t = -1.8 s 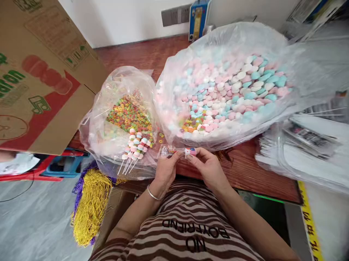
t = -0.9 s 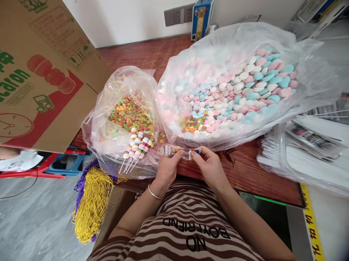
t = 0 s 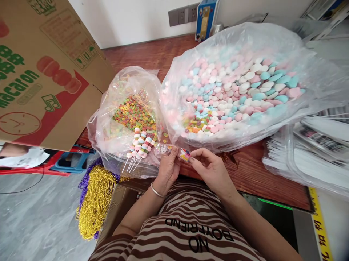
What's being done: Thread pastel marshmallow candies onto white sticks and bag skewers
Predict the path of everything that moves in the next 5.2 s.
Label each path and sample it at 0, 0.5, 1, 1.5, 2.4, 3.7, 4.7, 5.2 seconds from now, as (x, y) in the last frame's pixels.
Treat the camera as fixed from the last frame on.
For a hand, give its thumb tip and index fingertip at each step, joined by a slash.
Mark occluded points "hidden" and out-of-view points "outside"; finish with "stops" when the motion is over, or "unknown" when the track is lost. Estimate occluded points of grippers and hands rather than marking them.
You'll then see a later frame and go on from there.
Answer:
clear printed candy wrapper: (174, 151) (182, 148) (185, 152) (173, 152) (134, 156) (122, 156) (125, 153) (126, 152)
pastel marshmallow skewer: hidden hidden hidden hidden hidden (139, 146) (142, 149) (148, 155)
left hand: (179, 145)/(176, 151) (187, 148)/(185, 154) (188, 150)/(187, 154) (172, 144)/(169, 156) (133, 154)/(137, 153) (118, 150)/(117, 158) (126, 145)/(129, 151) (128, 148)/(130, 151)
right hand: (188, 158)/(189, 157) (199, 156)/(194, 155) (202, 156)/(196, 157) (200, 156)/(196, 150) (141, 154)/(137, 155) (145, 141)/(142, 140) (166, 149)/(159, 147) (177, 155)/(167, 152)

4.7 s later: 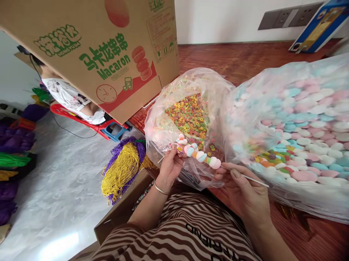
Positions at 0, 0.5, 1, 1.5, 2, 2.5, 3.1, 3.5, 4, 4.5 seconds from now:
clear printed candy wrapper: (173, 149) (178, 150) (188, 146) (208, 138) (216, 141) (223, 146) (219, 145) (229, 141) (224, 147) (226, 140)
pastel marshmallow skewer: (201, 157) (205, 165) (205, 161) (214, 162) (225, 167) (232, 166) (233, 165) (242, 164) (230, 167) (237, 164)
left hand: (177, 142)/(176, 148) (184, 148)/(180, 149) (193, 143)/(193, 143) (210, 139)/(210, 141) (221, 145)/(223, 147) (228, 150)/(230, 154) (235, 148)/(240, 161) (227, 148)/(237, 142) (236, 137)/(237, 145) (227, 138)/(239, 152)
right hand: (232, 171)/(225, 165) (247, 186)/(233, 175) (228, 196)/(219, 181) (225, 202)/(224, 185) (238, 197)/(224, 193) (247, 191)/(232, 193) (244, 192)/(239, 190) (254, 190)/(242, 193) (239, 192)/(235, 191) (250, 188)/(241, 194)

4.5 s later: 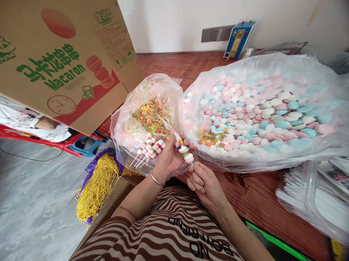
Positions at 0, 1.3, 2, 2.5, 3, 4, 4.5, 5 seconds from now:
clear printed candy wrapper: (172, 131) (171, 131) (181, 129) (177, 134) (178, 135) (185, 137) (192, 143) (182, 148)
pastel marshmallow skewer: (183, 149) (186, 149) (189, 147) (185, 148) (184, 146) (188, 143) (194, 147) (184, 150)
left hand: (173, 129)/(182, 139) (184, 126)/(184, 134) (191, 135)/(195, 141) (181, 129)/(188, 136) (184, 126)/(188, 136) (203, 156)/(208, 158) (211, 166)/(215, 165) (200, 165)/(197, 160)
right hand: (194, 165)/(191, 172) (196, 167)/(194, 165) (197, 166)/(193, 167) (197, 171)/(192, 179) (197, 168)/(194, 166) (201, 166)/(197, 173) (204, 170)/(203, 155) (204, 170)/(196, 169)

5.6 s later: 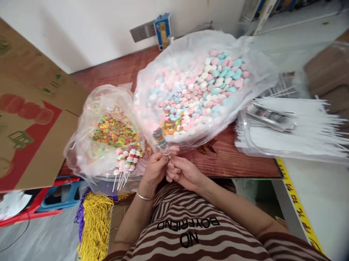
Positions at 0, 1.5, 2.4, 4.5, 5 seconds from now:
clear printed candy wrapper: (161, 141) (186, 145) (201, 145) hidden hidden
pastel marshmallow skewer: (162, 142) (186, 147) (200, 146) hidden hidden
left hand: (171, 157)/(173, 157) (185, 157)/(186, 158) (187, 155)/(190, 154) (197, 187)/(189, 151) (104, 208)/(118, 203)
right hand: (171, 159)/(173, 168) (208, 166)/(207, 171) (193, 156)/(194, 161) (173, 163)/(177, 166) (117, 221)/(115, 228)

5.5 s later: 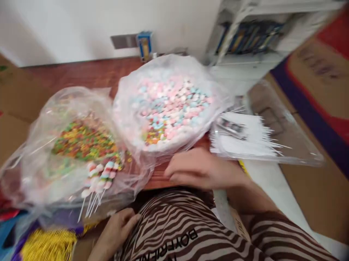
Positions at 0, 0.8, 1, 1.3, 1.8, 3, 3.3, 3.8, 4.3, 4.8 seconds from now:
clear printed candy wrapper: hidden (243, 108) (201, 144) (155, 163) (146, 167) (143, 167) (145, 168) (124, 177) outside (77, 197)
pastel marshmallow skewer: hidden hidden hidden hidden hidden hidden hidden hidden (107, 175) (102, 190)
right hand: (171, 179)/(167, 181) (237, 112)/(236, 122) (201, 147)/(200, 149) (161, 165)/(164, 165) (157, 165)/(165, 173) (155, 176)/(150, 176) (157, 174)/(152, 171) (145, 178)/(137, 179) (99, 191)/(109, 192) (130, 188)/(128, 194)

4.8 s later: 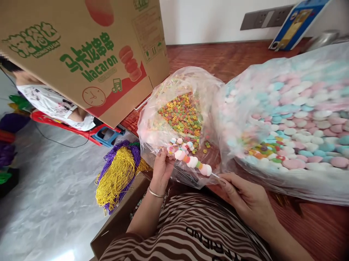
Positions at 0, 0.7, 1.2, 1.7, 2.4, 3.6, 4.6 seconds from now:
clear printed candy wrapper: (168, 152) (180, 151) (194, 154) (193, 149) (202, 152) (212, 151) (218, 152)
pastel marshmallow skewer: (192, 162) (215, 166) (215, 173) (216, 172) (217, 170) (224, 166) (227, 165)
left hand: (165, 146)/(165, 153) (188, 149)/(181, 152) (197, 153)/(190, 151) (205, 151)/(199, 145) (208, 141)/(212, 141) (214, 138)/(223, 146) (224, 133)/(230, 140)
right hand: (221, 182)/(214, 184) (249, 197)/(242, 191) (251, 196)/(243, 204) (244, 195)/(238, 202) (238, 195)/(232, 189) (243, 185)/(236, 197) (236, 190)/(230, 188)

